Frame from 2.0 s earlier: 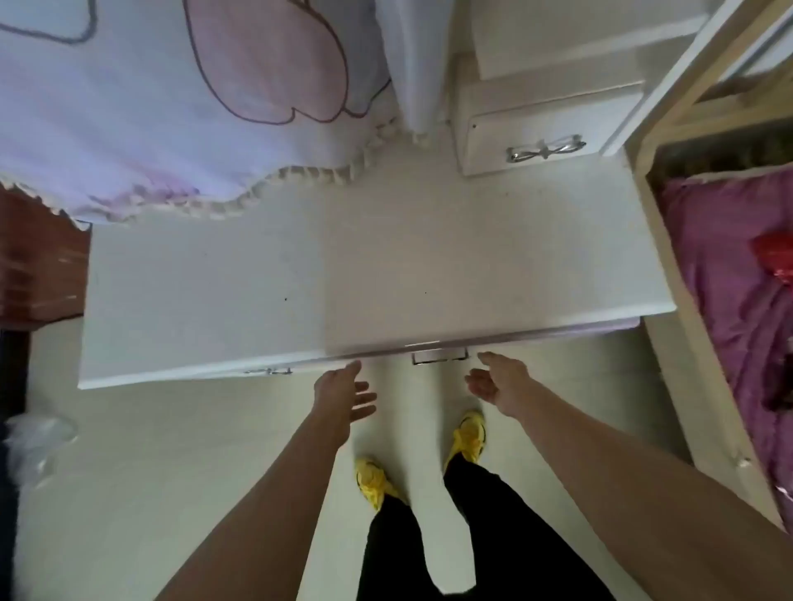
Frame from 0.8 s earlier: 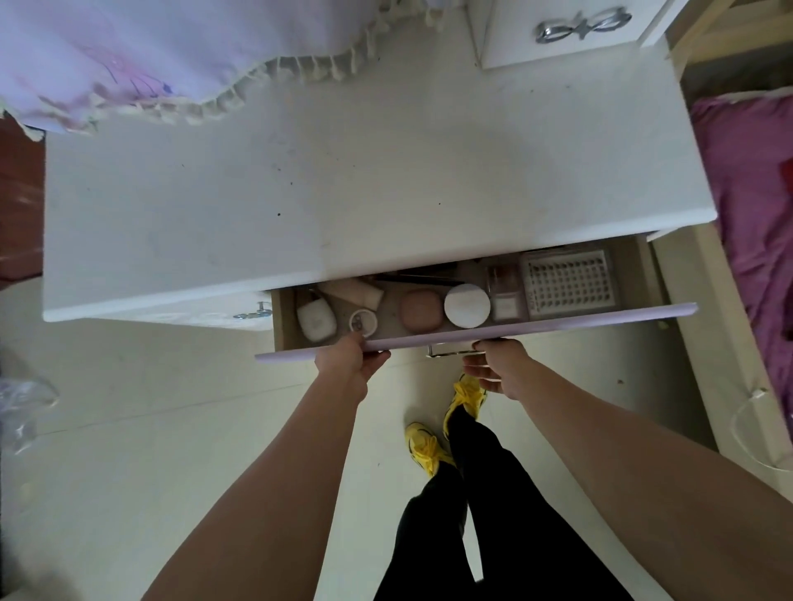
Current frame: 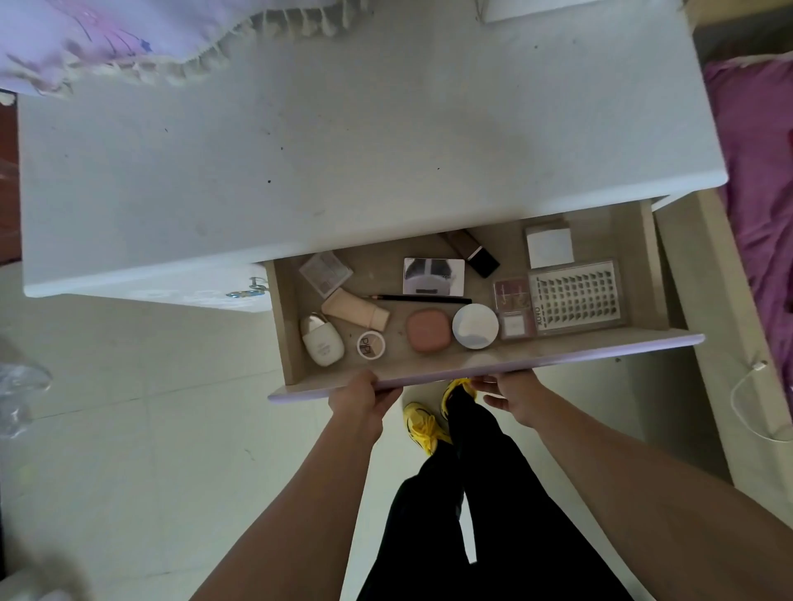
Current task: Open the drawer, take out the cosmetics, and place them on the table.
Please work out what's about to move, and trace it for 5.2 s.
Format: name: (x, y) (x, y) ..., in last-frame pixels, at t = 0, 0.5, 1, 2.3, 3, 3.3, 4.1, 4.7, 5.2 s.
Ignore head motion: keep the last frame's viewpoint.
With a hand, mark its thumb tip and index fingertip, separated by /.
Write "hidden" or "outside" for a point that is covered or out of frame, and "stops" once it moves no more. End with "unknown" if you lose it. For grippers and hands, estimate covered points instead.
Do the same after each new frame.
silver rectangular makeup palette: (434, 276) (434, 276) (434, 276) (439, 284) (503, 189) (556, 153) (596, 129) (612, 139) (612, 139)
foundation bottle with black cap: (471, 252) (471, 252) (471, 252) (474, 253) (647, 177) (677, 80) (663, 45) stops
left hand: (379, 381)/(374, 379) (383, 390)/(385, 402) (423, 348)/(424, 355) (425, 293)/(419, 286) (485, 200)/(486, 198) (540, 172)/(538, 170) (571, 151)/(564, 150) (515, 260)/(509, 257) (492, 306)/(480, 291)
right hand: (490, 369)/(474, 369) (497, 379)/(500, 390) (541, 303)/(537, 305) (479, 267)/(493, 262) (661, 192)/(663, 193) (686, 88)/(699, 96) (676, 89)/(682, 93) (609, 252)/(614, 247) (565, 283)/(574, 251)

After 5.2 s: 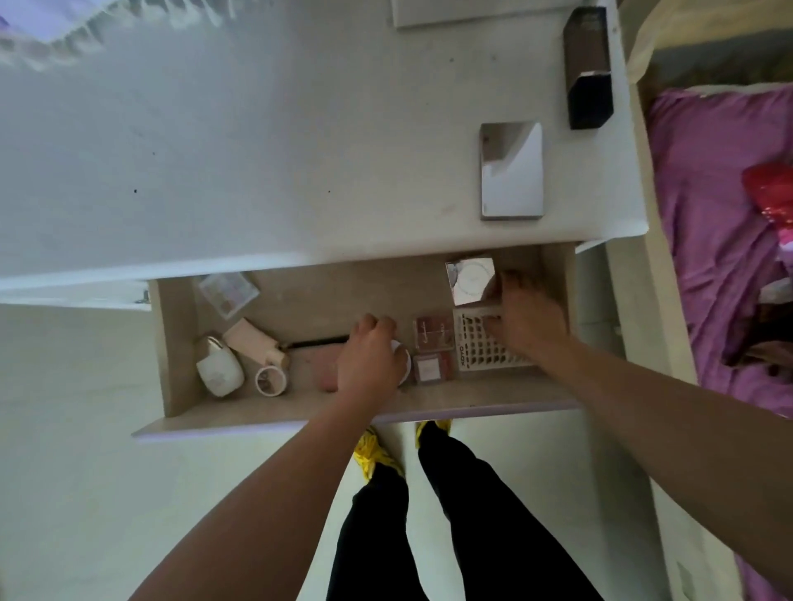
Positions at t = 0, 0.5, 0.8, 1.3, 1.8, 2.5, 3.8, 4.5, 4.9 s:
silver rectangular makeup palette: (512, 170) (512, 170) (512, 170) (512, 170) (512, 170) (502, 175) (550, 174) stops
square mirrored compact: (472, 281) (472, 281) (475, 292) (411, 288) (293, 198) (307, 181) stops
clear false eyelash tray: (496, 338) (495, 344) (502, 351) (506, 334) (404, 200) (421, 186) stops
left hand: (398, 344)/(391, 325) (458, 287)/(468, 248) (468, 306)/(472, 271) (408, 306)/(406, 305) (279, 190)/(287, 162) (279, 173)/(291, 151) (353, 330)/(354, 316) (385, 377)/(383, 330) (378, 361)/(384, 342)
right hand: (484, 321)/(498, 286) (507, 335)/(504, 306) (527, 343)/(511, 330) (526, 343)/(518, 324) (420, 180)/(407, 144) (462, 145)/(474, 113) (453, 304)/(448, 277) (434, 342)/(432, 308) (453, 346)/(453, 317)

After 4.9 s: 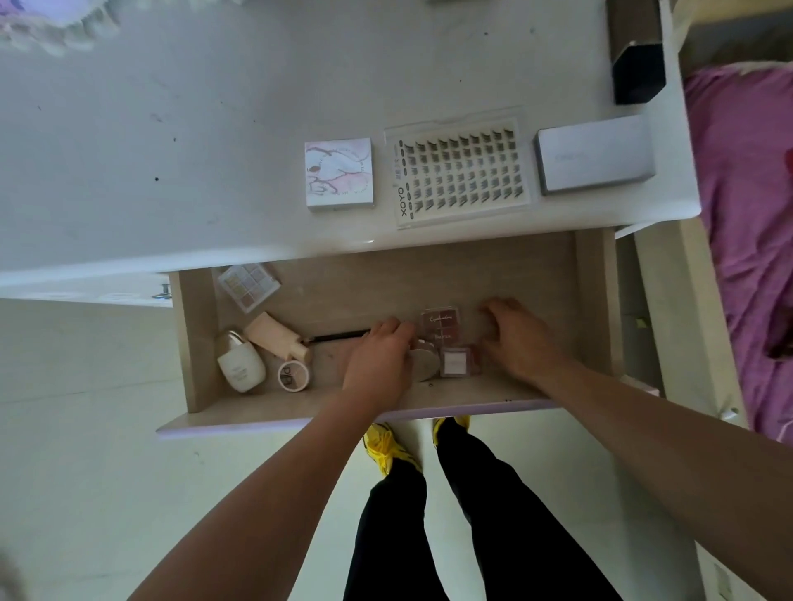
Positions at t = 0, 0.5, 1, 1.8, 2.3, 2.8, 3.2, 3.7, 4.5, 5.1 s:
round powder jar with silver lid: (419, 361) (353, 364) (219, 285) (201, 199) (196, 193) stops
small brown eyeshadow quad: (440, 325) (440, 328) (371, 287) (269, 194) (267, 192) (277, 195) stops
rounded pink compact: (366, 363) (366, 363) (366, 363) (366, 363) (366, 363) (366, 363) (366, 363) (411, 358) (85, 283) (17, 225)
small pink blush palette: (462, 362) (462, 362) (462, 362) (462, 362) (462, 362) (462, 362) (470, 363) (481, 364) (210, 227) (76, 215)
tiny clear square case with white powder: (455, 362) (455, 362) (455, 362) (455, 362) (455, 362) (455, 362) (455, 362) (478, 360) (193, 217) (66, 195)
left hand: (406, 355)/(412, 335) (345, 371)/(340, 351) (203, 289)/(178, 268) (168, 181)/(170, 168) (153, 198)/(151, 187) (331, 364)/(328, 358) (364, 368)/(359, 342) (393, 357)/(391, 338) (37, 283)/(41, 265) outside
right hand: (482, 339)/(481, 309) (438, 336)/(448, 313) (376, 293)/(382, 273) (269, 170)/(275, 160) (263, 158)/(272, 140) (448, 339)/(448, 324) (450, 364)/(446, 343) (471, 364)/(476, 360) (176, 235)/(193, 201) (78, 204)/(67, 192)

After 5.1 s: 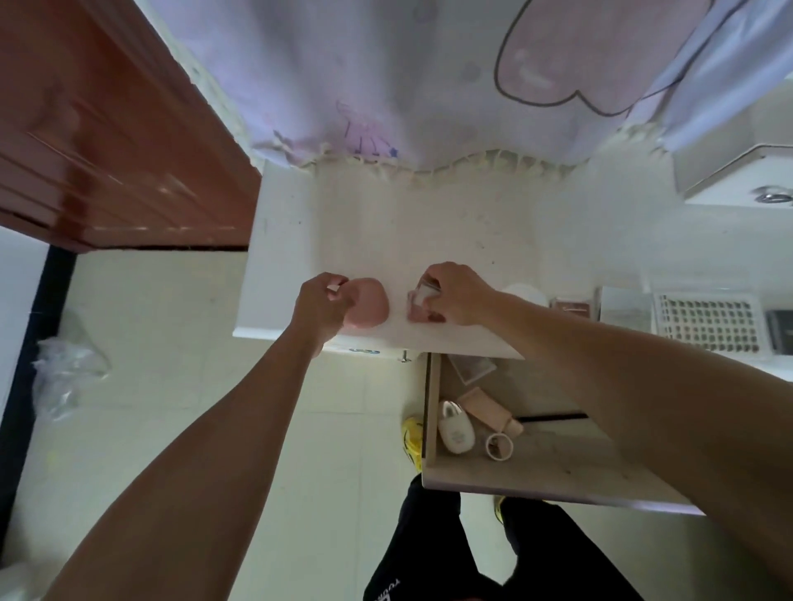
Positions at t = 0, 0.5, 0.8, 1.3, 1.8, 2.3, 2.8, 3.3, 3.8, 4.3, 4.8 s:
tiny clear square case with white powder: (426, 294) (473, 290) (471, 317) stops
white oval bottle: (455, 427) (455, 427) (455, 427) (455, 427) (460, 423) (462, 422) (477, 411) (308, 350) (262, 294) (266, 290) (276, 266)
beige cosmetic tube: (489, 411) (489, 411) (489, 411) (489, 411) (489, 411) (529, 408) (576, 403) (452, 333) (316, 270) (315, 275) (318, 276)
left hand: (354, 292)/(349, 282) (363, 300)/(361, 277) (373, 318)/(366, 282) (458, 398)/(453, 394) (467, 433)/(452, 411) (470, 435)/(462, 414) (495, 420)/(482, 414) (311, 343)/(297, 340) (267, 288)/(255, 274) (264, 279)/(250, 276) (278, 259)/(263, 250)
right hand: (432, 301)/(429, 292) (467, 290)/(458, 283) (470, 295)/(466, 297) (531, 364)/(531, 358) (509, 421)/(514, 397) (539, 428)/(544, 416) (582, 425)/(595, 425) (470, 344)/(473, 353) (309, 278)/(326, 276) (311, 279)/(336, 266) (337, 263)/(353, 250)

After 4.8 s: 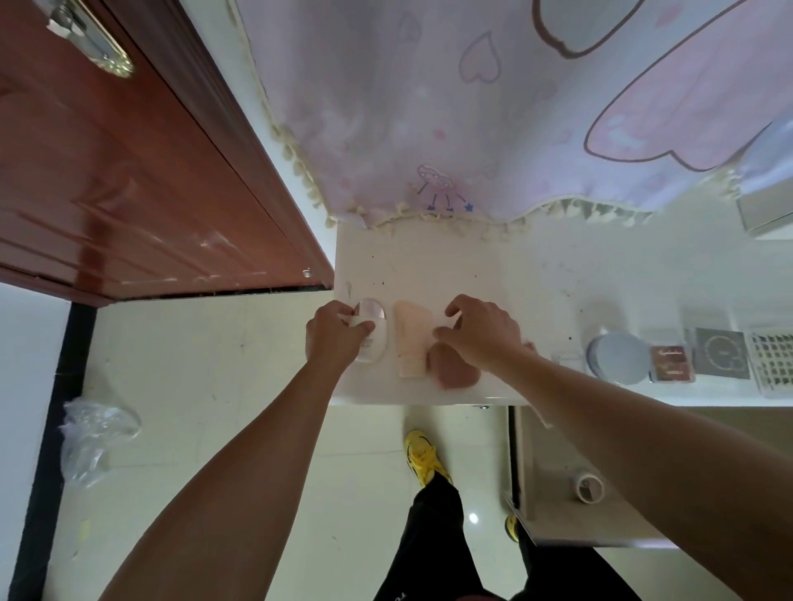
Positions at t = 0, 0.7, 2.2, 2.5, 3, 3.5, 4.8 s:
small round white-rimmed pot: (590, 488) (590, 488) (590, 446) (527, 365) (429, 262) stops
black makeup pencil: (677, 473) (677, 473) (663, 477) (638, 387) (505, 294) (501, 284) (501, 284)
left hand: (372, 324)/(351, 314) (587, 468)/(582, 460) (599, 452)/(582, 451) (529, 378)/(522, 363) (432, 262)/(420, 253) (431, 250)/(422, 244) (579, 541)/(578, 537)
right hand: (437, 326)/(447, 310) (673, 455)/(678, 456) (687, 483)/(680, 482) (647, 400)/(642, 399) (502, 284)/(506, 294) (517, 273)/(522, 278) (724, 536)/(716, 532)

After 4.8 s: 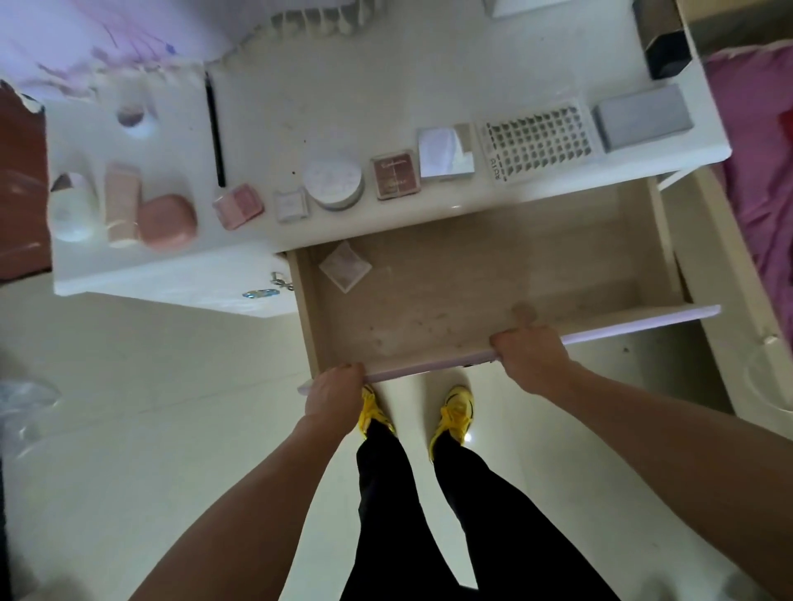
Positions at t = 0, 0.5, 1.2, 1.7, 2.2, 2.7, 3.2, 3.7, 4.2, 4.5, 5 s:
translucent square plastic case: (344, 266) (344, 266) (367, 289) (326, 304) (80, 197) (71, 129) (74, 121) (81, 124) stops
left hand: (349, 381)/(358, 381) (358, 289)/(340, 265) (375, 304)/(350, 278) (308, 300)/(303, 288) (53, 194)/(39, 175) (45, 124)/(42, 113) (59, 118)/(53, 111) (290, 233)/(292, 231) (422, 363)/(420, 373) (406, 351)/(411, 364) (405, 333)/(409, 340)
right hand: (505, 352)/(502, 351) (474, 335)/(481, 322) (481, 328)/(496, 335) (456, 326)/(451, 320) (242, 198)/(256, 187) (202, 143)/(218, 140) (219, 128)/(235, 128) (407, 209)/(412, 215) (600, 312)/(600, 341) (578, 322)/(574, 326) (577, 299)/(579, 302)

